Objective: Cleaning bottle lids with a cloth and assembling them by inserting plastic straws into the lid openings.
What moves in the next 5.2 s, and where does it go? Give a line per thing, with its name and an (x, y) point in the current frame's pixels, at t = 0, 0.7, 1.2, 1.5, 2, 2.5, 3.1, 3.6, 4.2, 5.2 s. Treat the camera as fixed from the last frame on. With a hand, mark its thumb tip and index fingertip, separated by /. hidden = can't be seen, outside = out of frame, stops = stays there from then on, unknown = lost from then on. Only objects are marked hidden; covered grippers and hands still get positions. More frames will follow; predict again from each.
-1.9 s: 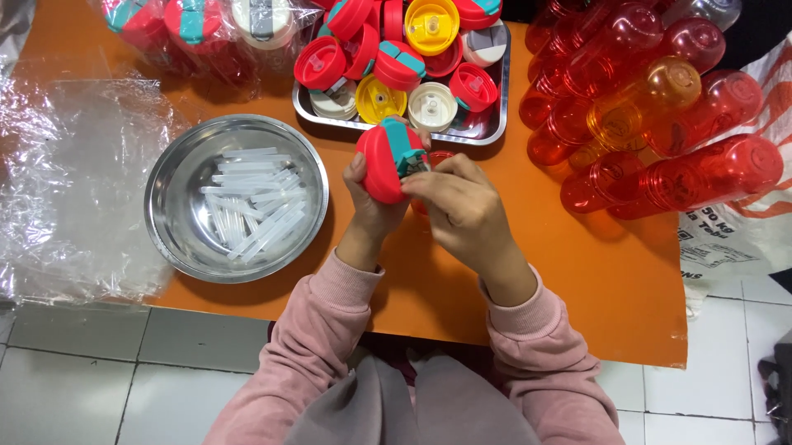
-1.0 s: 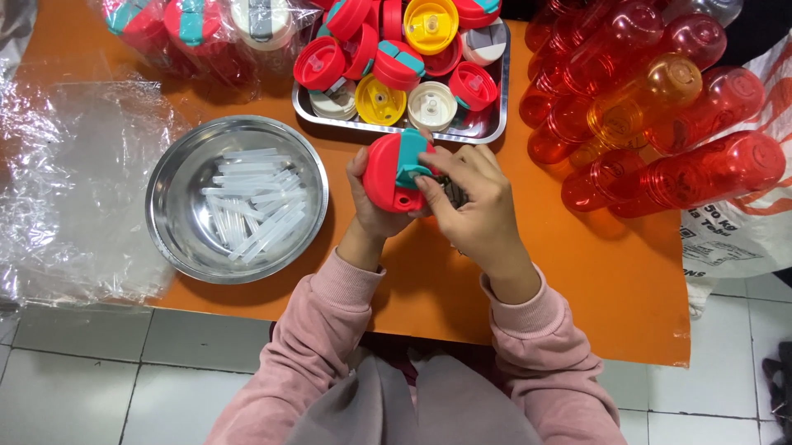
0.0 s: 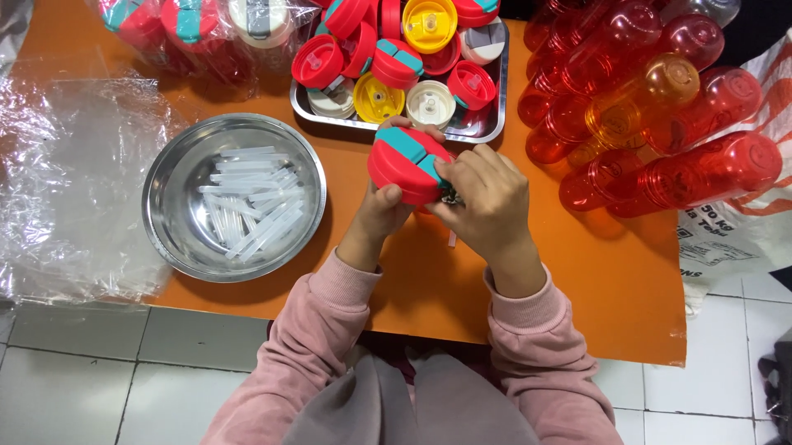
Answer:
red lid with teal flip cap: (408, 166) (425, 168) (417, 169) (417, 170) (414, 163) (402, 155) (400, 160) (393, 157) (414, 141) (400, 164)
patterned cloth: (450, 197) (459, 204) (451, 197) (452, 195) (444, 191) (421, 195) (433, 203) (425, 203) (441, 206) (435, 230)
left hand: (397, 194)/(405, 123) (471, 214)/(417, 133) (467, 194)/(408, 150) (465, 198)/(409, 150) (464, 188)/(402, 143) (446, 173)/(378, 137) (432, 149)/(382, 141) (411, 147)/(370, 143) (448, 167)/(376, 103) (364, 141)/(406, 123)
right hand: (427, 177)/(439, 170) (447, 158)/(443, 151) (446, 162)/(445, 159) (450, 163)/(442, 168) (428, 167)/(425, 168) (418, 178)/(414, 181) (424, 173)/(413, 177) (406, 185)/(412, 163) (429, 173)/(424, 142) (402, 195)/(397, 162)

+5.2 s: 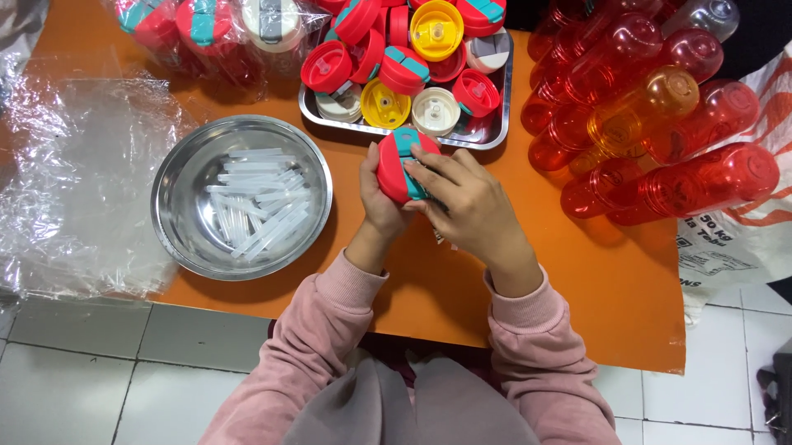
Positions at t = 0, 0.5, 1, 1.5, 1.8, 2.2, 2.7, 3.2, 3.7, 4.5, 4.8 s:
red lid with teal flip cap: (406, 166) (413, 173) (401, 160) (378, 157) (383, 163) (376, 164) (386, 165) (379, 167) (392, 167) stops
patterned cloth: (439, 230) (433, 216) (473, 192) (416, 182) (413, 223) (418, 212) (427, 199) (416, 227) (445, 211) (449, 214) (437, 208)
left hand: (371, 143)/(411, 126) (384, 149)/(418, 129) (361, 142)/(414, 124) (344, 163)/(357, 127) (350, 175)/(366, 131) (344, 176)/(356, 132) (362, 172)/(367, 129) (356, 185)/(365, 131) (351, 158)/(391, 127) (355, 169)/(390, 130) (361, 170)/(396, 131)
right hand: (407, 196)/(404, 163) (429, 175)/(420, 158) (471, 164)/(463, 137) (400, 193)/(395, 169) (408, 213)/(394, 185) (418, 212)/(396, 186) (425, 207)/(409, 187) (414, 212)/(388, 187) (444, 204)/(417, 172) (440, 203)/(420, 177) (431, 194)/(405, 171)

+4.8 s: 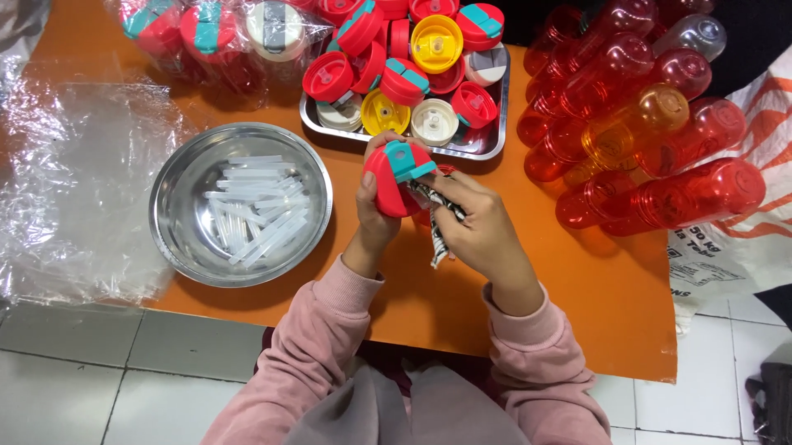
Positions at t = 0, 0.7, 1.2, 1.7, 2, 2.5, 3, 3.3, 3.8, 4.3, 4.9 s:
red lid with teal flip cap: (397, 177) (391, 171) (382, 164) (403, 175) (405, 172) (422, 176) (428, 184) (425, 184) (428, 185) (431, 190) (430, 183)
patterned cloth: (439, 215) (419, 233) (455, 213) (455, 217) (438, 212) (454, 206) (475, 200) (476, 200) (468, 198) (469, 201) (499, 197)
left hand: (365, 177)/(399, 140) (356, 171)/(384, 136) (346, 158)/(379, 131) (369, 161)/(411, 135) (376, 145)/(411, 137) (391, 153)/(422, 147) (439, 212)/(431, 159) (431, 204)/(426, 163) (447, 200)/(438, 167) (447, 198)/(442, 175) (424, 171)/(417, 154)
right hand: (433, 201)/(408, 178) (416, 220)/(419, 227) (459, 227)/(427, 192) (425, 203)/(413, 188) (412, 214)/(412, 181) (427, 207)/(429, 172) (438, 207)/(447, 150) (441, 204)/(445, 161) (450, 190)/(443, 165) (451, 192)/(448, 176) (463, 198)/(474, 150)

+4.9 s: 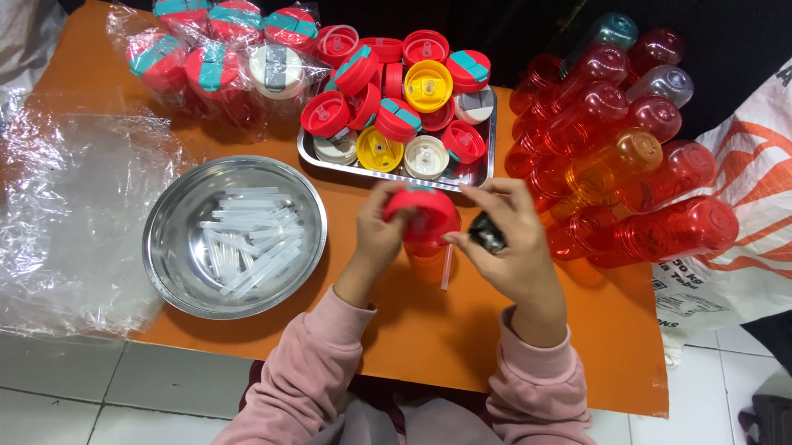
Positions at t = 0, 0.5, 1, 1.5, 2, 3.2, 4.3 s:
red lid with teal flip cap: (421, 216) (372, 179) (375, 176) (382, 174) (382, 185) (381, 202) (385, 209)
patterned cloth: (486, 232) (404, 282) (391, 300) stops
clear plastic straw: (447, 267) (447, 267) (447, 267) (439, 265) (476, 240) (359, 216) (375, 218)
left hand: (415, 205)/(409, 189) (354, 166)/(358, 160) (330, 166)/(366, 154) (343, 168)/(372, 159) (347, 171)/(378, 158) (356, 194)/(385, 165) (369, 214)/(388, 173)
right hand: (452, 232)/(462, 188) (411, 298)/(399, 273) (420, 292)/(408, 266) (444, 275)/(455, 269) (502, 242)/(503, 213) (401, 207)/(410, 207) (404, 213)/(410, 210)

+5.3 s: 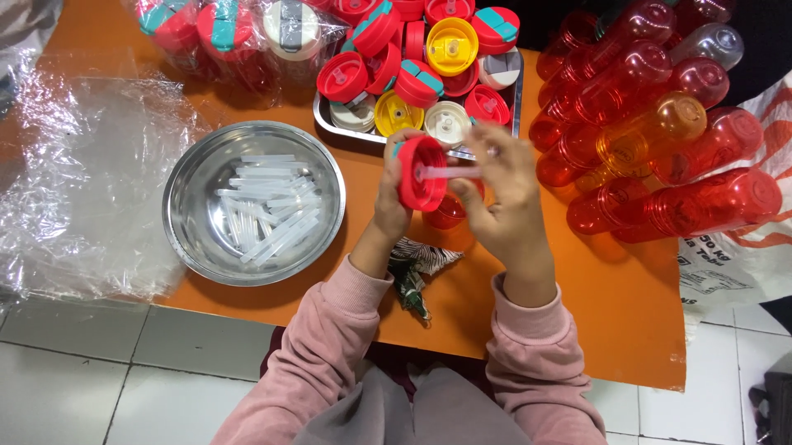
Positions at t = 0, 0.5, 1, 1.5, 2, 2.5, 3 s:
red lid with teal flip cap: (420, 173) (436, 162) (540, 183) (527, 187) (447, 196) stops
clear plastic straw: (450, 173) (442, 135) (508, 153) (478, 187) hidden hidden hidden
translucent red bottle: (444, 213) (444, 213) (455, 197) (449, 196) (450, 212) stops
left hand: (393, 167)/(423, 137) (383, 148)/(430, 129) (459, 239)/(452, 159) (441, 232)/(451, 160) (448, 240)/(453, 161) (451, 236)/(455, 167) (449, 238)/(461, 169)
right hand: (452, 178)/(462, 134) (414, 217)/(460, 123) (518, 230)/(573, 147) (512, 224)/(543, 152) (455, 227)/(439, 172) (466, 225)/(439, 187) (460, 231)/(435, 186)

